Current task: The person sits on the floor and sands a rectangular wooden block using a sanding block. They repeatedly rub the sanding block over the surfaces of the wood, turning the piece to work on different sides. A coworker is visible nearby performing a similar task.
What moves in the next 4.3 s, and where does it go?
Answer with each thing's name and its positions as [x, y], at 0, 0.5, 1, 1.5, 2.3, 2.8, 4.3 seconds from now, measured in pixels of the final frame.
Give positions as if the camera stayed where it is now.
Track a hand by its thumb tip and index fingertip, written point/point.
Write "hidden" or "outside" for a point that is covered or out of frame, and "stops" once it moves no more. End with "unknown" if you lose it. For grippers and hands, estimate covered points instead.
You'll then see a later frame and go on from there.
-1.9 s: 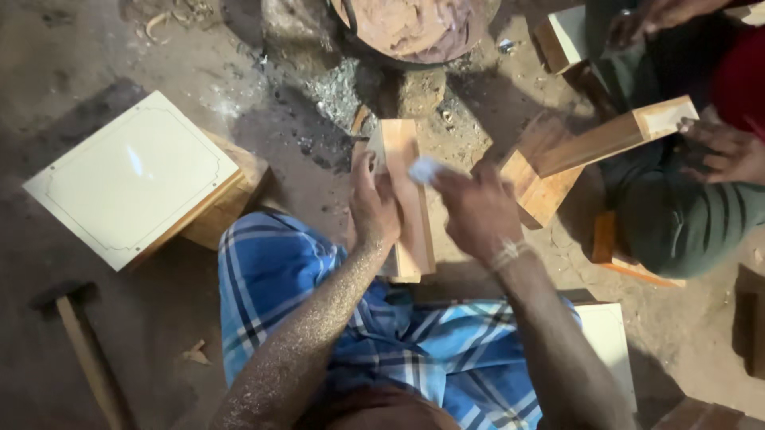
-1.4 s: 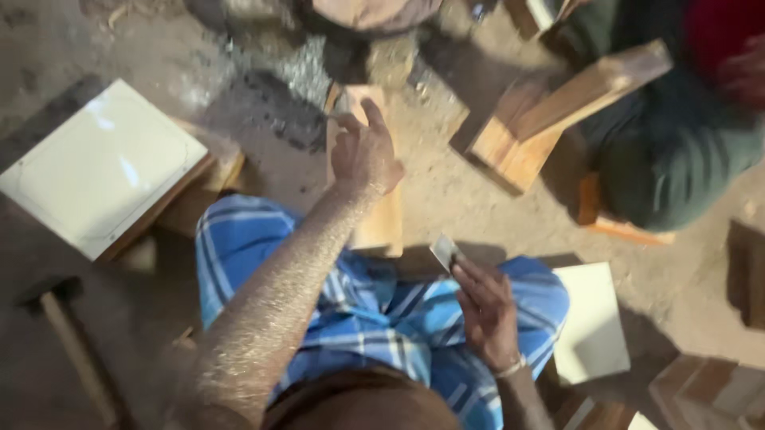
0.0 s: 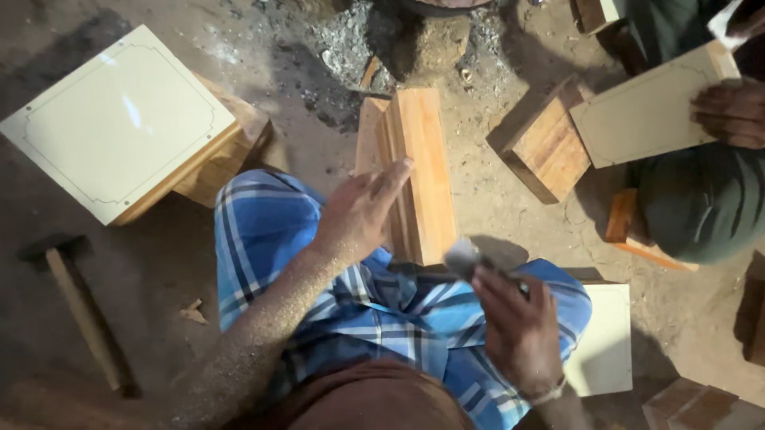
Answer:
metal putty scraper: [469, 262] [507, 269] [475, 141] [484, 100] [518, 236] [485, 118] [510, 255]
wooden box with cream laminate face: [418, 177] [420, 180] [450, 151] [452, 155] [441, 184] [439, 178] [361, 142]
left hand: [383, 207]/[406, 161] [447, 124]/[418, 32] [441, 239]/[429, 161] [453, 255]/[423, 165] [438, 181]/[480, 175] [399, 239]/[428, 198] [319, 134]/[310, 117]
right hand: [491, 295]/[473, 272] [504, 312]/[509, 289] [474, 184]/[483, 154] [501, 144]/[489, 124] [511, 269]/[521, 237] [487, 166]/[483, 133] [502, 264]/[502, 239]

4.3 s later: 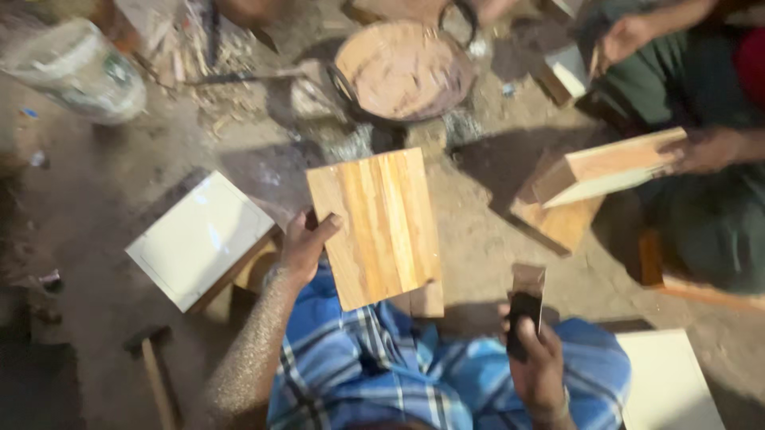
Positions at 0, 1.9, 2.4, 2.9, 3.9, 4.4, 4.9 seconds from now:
metal putty scraper: [525, 308] hidden [596, 353] [502, 264] [447, 172] [401, 298] [438, 272]
wooden box with cream laminate face: [373, 227] hidden [180, 226] stops
wooden box with cream laminate face: hidden outside [470, 277] [407, 239] [424, 246] stops
left hand: [338, 225]/[331, 215] [473, 299]/[468, 263] [416, 295]/[401, 253] [392, 238]/[376, 244] [380, 247]/[361, 239] [387, 251]/[360, 236] [386, 252]/[370, 244]
right hand: [516, 317]/[515, 294] outside [579, 386]/[553, 376] [517, 260]/[494, 264] [462, 179]/[455, 176] [412, 325]/[407, 300] [447, 294]/[445, 274]

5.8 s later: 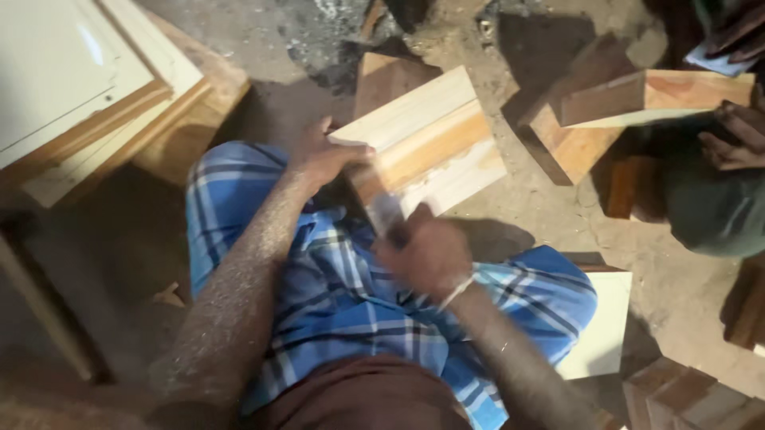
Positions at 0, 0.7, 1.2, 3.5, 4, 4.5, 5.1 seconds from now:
metal putty scraper: [388, 219] [373, 181] [431, 165] hidden hidden hidden outside
wooden box with cream laminate face: [418, 147] [431, 146] [427, 158] hidden hidden hidden [459, 195]
left hand: [369, 154]/[336, 128] [368, 128]/[358, 134] [371, 134]/[361, 136] unknown
right hand: [390, 228]/[419, 213] [382, 221]/[388, 189] [436, 185]/[439, 163] unknown

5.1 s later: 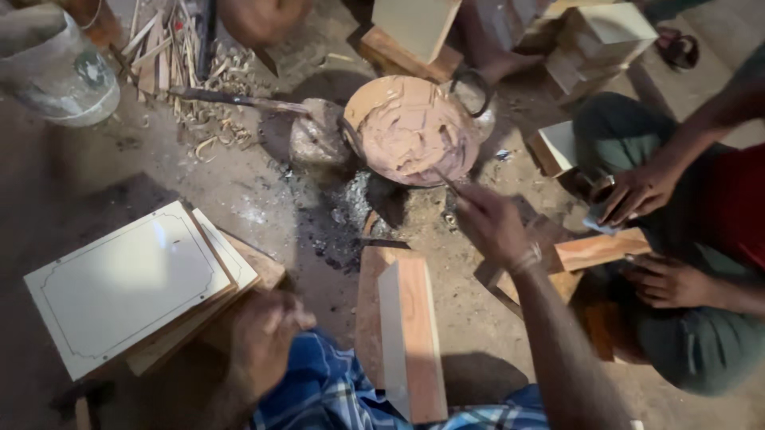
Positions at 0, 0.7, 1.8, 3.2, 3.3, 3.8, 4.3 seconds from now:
metal putty scraper: [452, 185] [479, 265] outside [419, 173] [421, 178] [473, 289] [431, 259]
left hand: [299, 319]/[305, 327] [409, 346]/[388, 304] [407, 335]/[391, 301] [422, 382]/[440, 361] [406, 382]/[427, 351] [379, 390]/[400, 354] [376, 384]/[398, 338]
right hand: [461, 208]/[458, 198] [512, 307]/[487, 272] outside [426, 174]/[423, 169] [421, 180]/[419, 177] [478, 305]/[469, 283] [443, 293]/[436, 274]

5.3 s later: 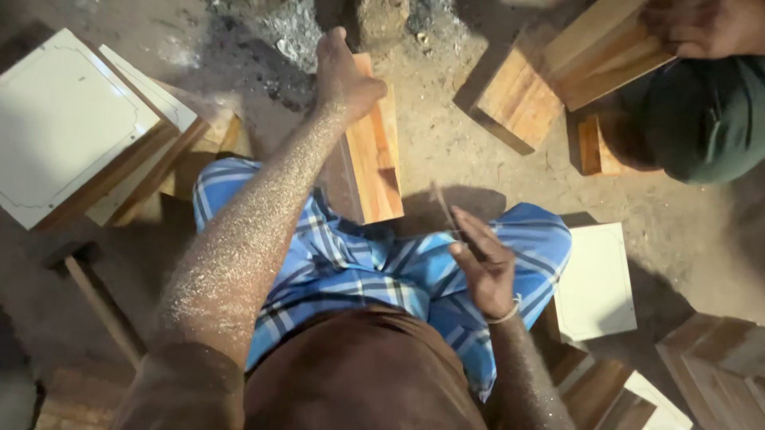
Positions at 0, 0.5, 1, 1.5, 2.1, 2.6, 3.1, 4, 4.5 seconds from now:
metal putty scraper: [446, 213] [409, 205] [461, 63] [456, 89] [450, 119] [394, 42] [437, 197] [429, 124] [440, 201]
wooden box with cream laminate face: [371, 146] [370, 147] [355, 83] [371, 82] [373, 114] [372, 113] [375, 112] [375, 116] [363, 124]
left hand: [376, 84]/[337, 29] [381, 89]/[335, 32] [390, 136]/[358, 81] [397, 143]/[371, 85] [387, 199]/[362, 135] [386, 202]/[360, 129] [372, 158]/[353, 116] [384, 69]/[323, 33] [401, 99]/[362, 28]
right hand: [450, 248]/[453, 223] [446, 260]/[424, 226] [476, 92]/[474, 69] outside [456, 133]/[457, 98] [415, 78]/[404, 49] [462, 240]/[445, 217] [433, 170]/[425, 143] [459, 237]/[458, 212]

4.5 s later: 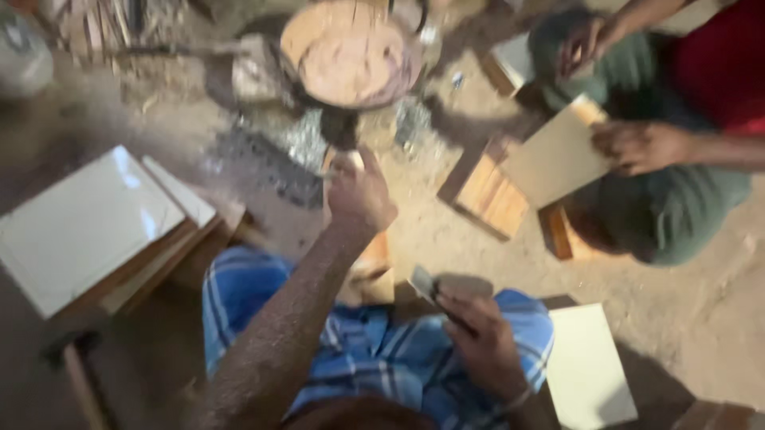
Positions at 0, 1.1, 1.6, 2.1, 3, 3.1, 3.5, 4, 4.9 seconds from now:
metal putty scraper: [428, 288] [351, 154] [423, 271] [363, 176] [392, 123] [390, 119] [384, 104] [372, 164] [463, 315]
left hand: [391, 201]/[359, 149] [336, 276]/[346, 236] [363, 295]/[334, 249] [395, 276]/[341, 242] [370, 224]/[306, 182] [370, 215]/[310, 176] [356, 205]/[336, 191] [344, 195]/[330, 202] [373, 226]/[381, 182]
right hand: [447, 322]/[444, 298] [387, 190]/[367, 172] [443, 308]/[433, 284] [396, 210]/[381, 192] [411, 146]/[404, 129] [389, 111]/[384, 105] [397, 104]/[398, 104] [387, 193]/[377, 174] [455, 322]/[460, 299]

